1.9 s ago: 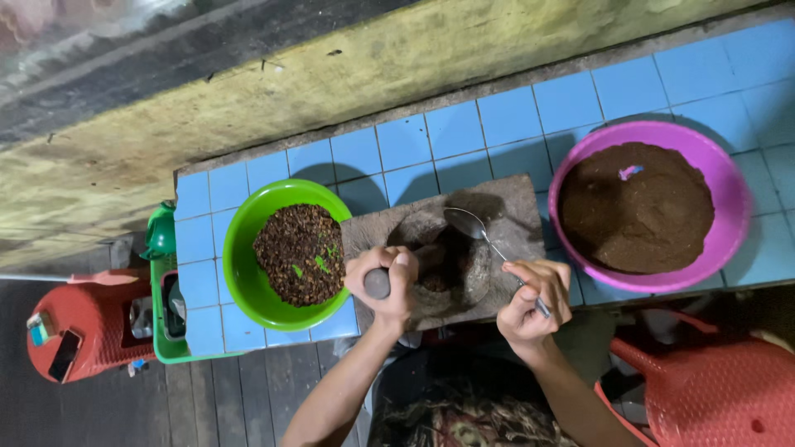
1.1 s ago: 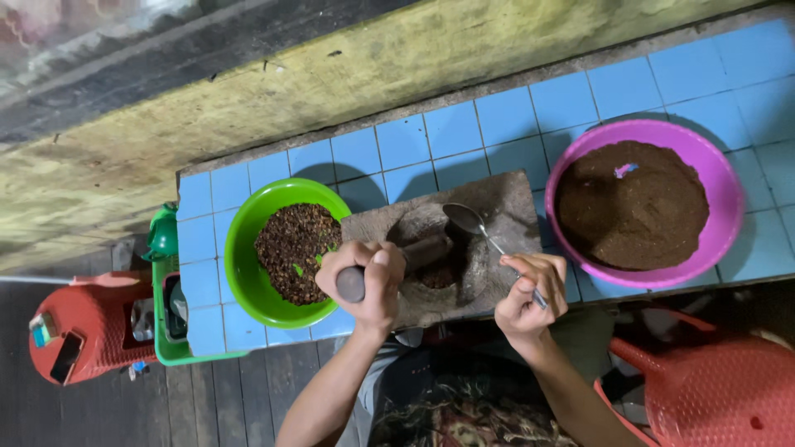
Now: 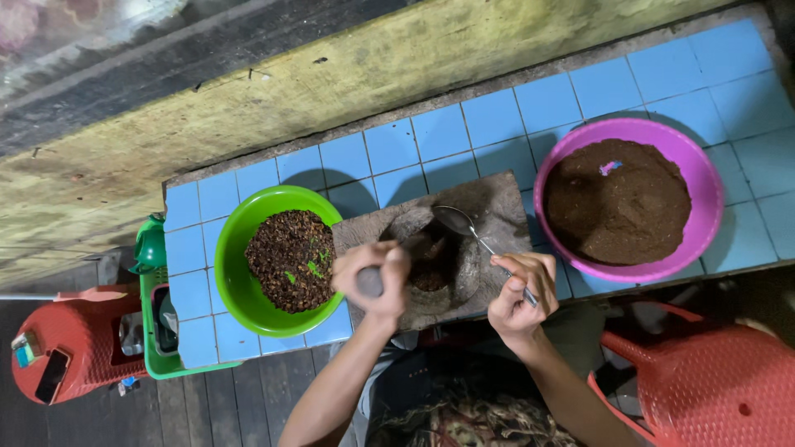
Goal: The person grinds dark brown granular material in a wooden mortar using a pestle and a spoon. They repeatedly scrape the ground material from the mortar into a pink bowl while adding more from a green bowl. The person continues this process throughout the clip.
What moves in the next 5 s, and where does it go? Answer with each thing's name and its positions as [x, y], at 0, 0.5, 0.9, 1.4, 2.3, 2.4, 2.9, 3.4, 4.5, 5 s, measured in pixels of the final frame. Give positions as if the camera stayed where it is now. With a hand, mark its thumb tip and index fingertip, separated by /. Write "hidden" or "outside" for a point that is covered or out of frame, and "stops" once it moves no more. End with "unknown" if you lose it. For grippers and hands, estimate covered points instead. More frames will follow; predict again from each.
wooden pestle: [397, 263] [394, 275] [380, 289] [369, 297] [374, 286] [381, 289] [368, 290] [327, 301] [330, 298] [336, 300]
metal spoon: [484, 246] [480, 248] [477, 249] [474, 250] [470, 254] [474, 255] [474, 272] [466, 256] [452, 281] [461, 276]
left hand: [400, 247]/[398, 274] [391, 262]/[392, 283] [369, 276]/[364, 307] [363, 280]/[355, 314] [378, 258]/[380, 288] [371, 265]/[375, 296] [349, 268]/[361, 297] [264, 302]/[282, 329] [238, 312]/[268, 321] [246, 310]/[277, 324]
right hand: [514, 281]/[493, 260] [509, 282]/[487, 261] [508, 284]/[490, 264] [506, 283]/[490, 264] [502, 282]/[483, 265] [504, 280]/[485, 266] [503, 261]/[486, 271] [480, 261]/[474, 259] [468, 283]/[459, 290] [481, 276]/[472, 282]

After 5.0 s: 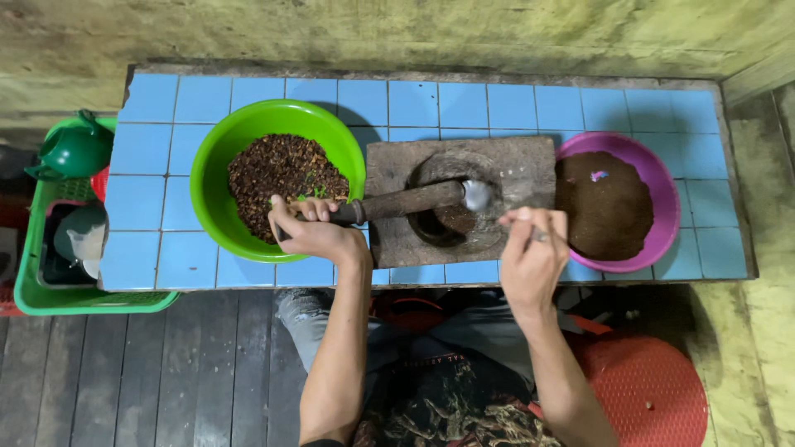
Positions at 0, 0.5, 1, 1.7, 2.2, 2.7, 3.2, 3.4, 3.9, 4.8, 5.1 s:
metal spoon: [499, 214] [502, 212] [506, 216] [497, 216] [519, 223] [513, 212] [532, 203] [510, 210] [521, 217] [498, 198] [475, 207]
left hand: [268, 195]/[301, 219] [278, 204]/[298, 221] [275, 199]/[303, 222] [266, 200]/[300, 214] [265, 196]/[300, 214] [268, 198]/[298, 217] [275, 200]/[301, 223] [281, 206]/[304, 229] [280, 207]/[305, 227] [279, 205]/[305, 228] [275, 211]/[299, 232]
right hand: [524, 214]/[506, 223] [518, 212]/[504, 223] [528, 209]/[511, 225] [512, 208]/[502, 227] [557, 207]/[531, 228] [543, 194]/[521, 214] [575, 192]/[546, 206] [539, 201]/[518, 217] [556, 209]/[530, 227] [501, 206]/[499, 201] [472, 222]/[461, 217]

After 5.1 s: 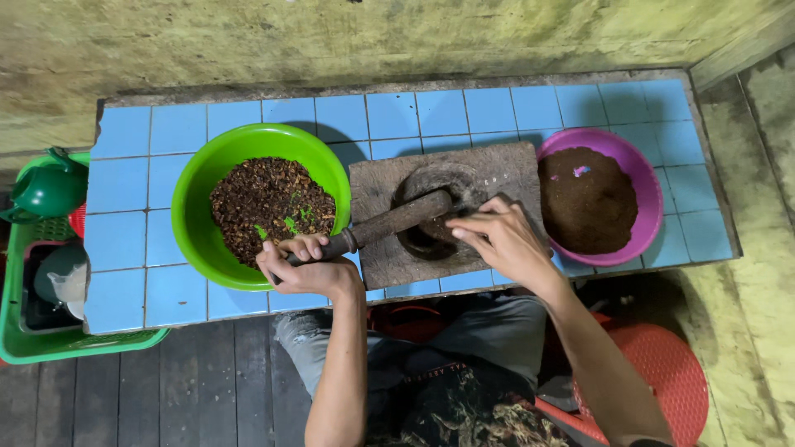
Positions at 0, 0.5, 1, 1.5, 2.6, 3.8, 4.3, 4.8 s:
wooden pestle: [366, 232] [363, 232] [365, 232] [365, 232] [368, 231] [370, 231] [385, 213] [432, 192]
metal spoon: [462, 219] [443, 234] [465, 224] [460, 235] [462, 230] [465, 219] [528, 168] [533, 169]
left hand: [261, 242]/[288, 261] [250, 258]/[280, 259] [249, 261]/[280, 258] [246, 260]/[278, 260] [249, 260]/[280, 259] [251, 259]/[281, 258] [302, 177]/[326, 209] [440, 150]/[446, 186]
right hand: [461, 234]/[450, 228] [459, 251]/[447, 242] [485, 228]/[478, 230] [482, 245]/[469, 237] [478, 233]/[470, 234] [479, 232]/[471, 230] [546, 182]/[539, 173] [557, 188]/[543, 178]

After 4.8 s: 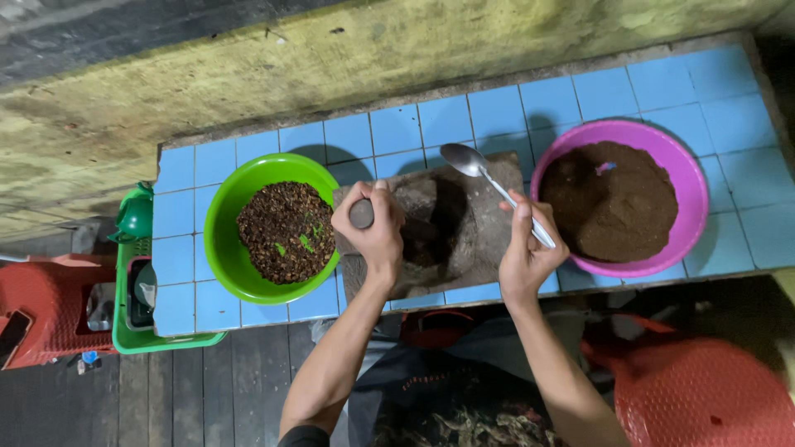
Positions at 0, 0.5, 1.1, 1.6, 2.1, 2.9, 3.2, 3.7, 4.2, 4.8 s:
wooden pestle: [379, 221] [390, 220] [393, 225] [393, 232] [392, 223] [374, 224] [383, 227] [387, 217] [385, 221] [382, 237]
left hand: [384, 180]/[392, 215] [396, 181]/[404, 216] [402, 190]/[403, 229] [400, 196]/[403, 231] [396, 185]/[400, 221] [374, 187]/[383, 222] [394, 193]/[395, 227] [395, 180]/[398, 217] [397, 183]/[400, 220] [394, 205]/[394, 242]

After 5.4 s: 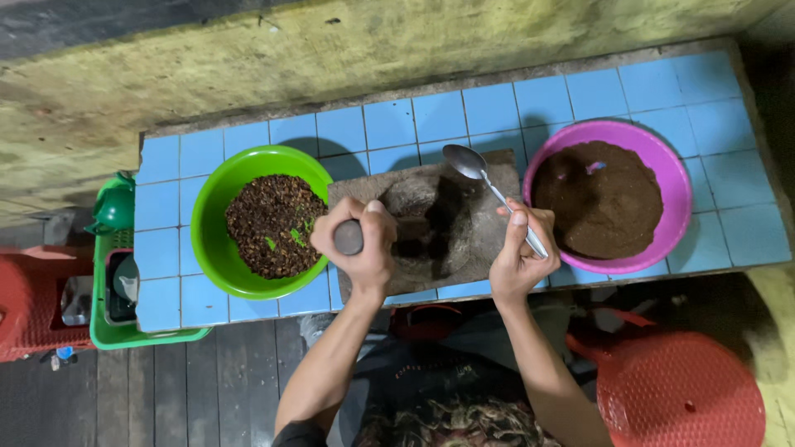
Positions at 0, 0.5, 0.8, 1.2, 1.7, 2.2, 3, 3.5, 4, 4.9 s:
wooden pestle: [383, 232] [382, 230] [394, 222] [387, 232] [392, 241] [376, 239] [384, 236] [380, 251] [372, 243] [368, 249]
left hand: [379, 201]/[378, 243] [384, 195]/[386, 231] [403, 183]/[403, 218] [399, 202]/[395, 239] [406, 207]/[400, 248] [372, 205]/[376, 247] [392, 202]/[394, 239] [389, 226]/[384, 262] [382, 212]/[379, 249] [377, 217]/[371, 259]

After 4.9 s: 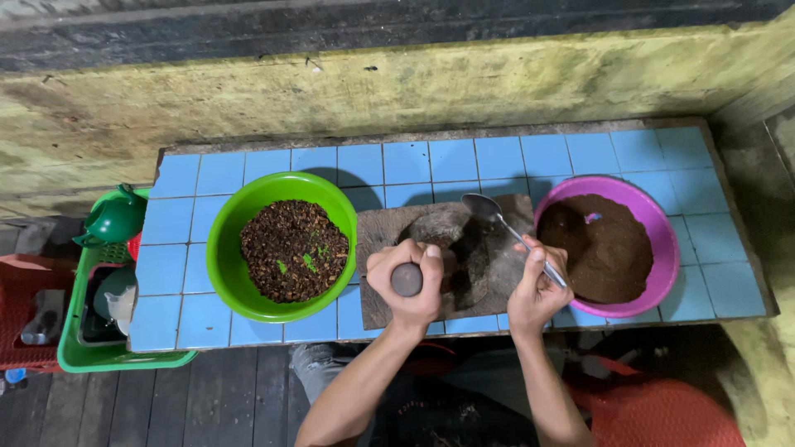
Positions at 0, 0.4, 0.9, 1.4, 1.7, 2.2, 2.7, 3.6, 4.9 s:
wooden pestle: [417, 273] [416, 271] [427, 282] [429, 266] [433, 272] [433, 262] [431, 268] [429, 248] [415, 272]
left hand: [429, 243]/[419, 283] [427, 243]/[418, 281] [440, 257]/[427, 297] [442, 239]/[431, 274] [452, 250]/[441, 281] [449, 236]/[441, 267] [447, 240]/[435, 276] [449, 217]/[441, 251] [414, 246]/[413, 282]

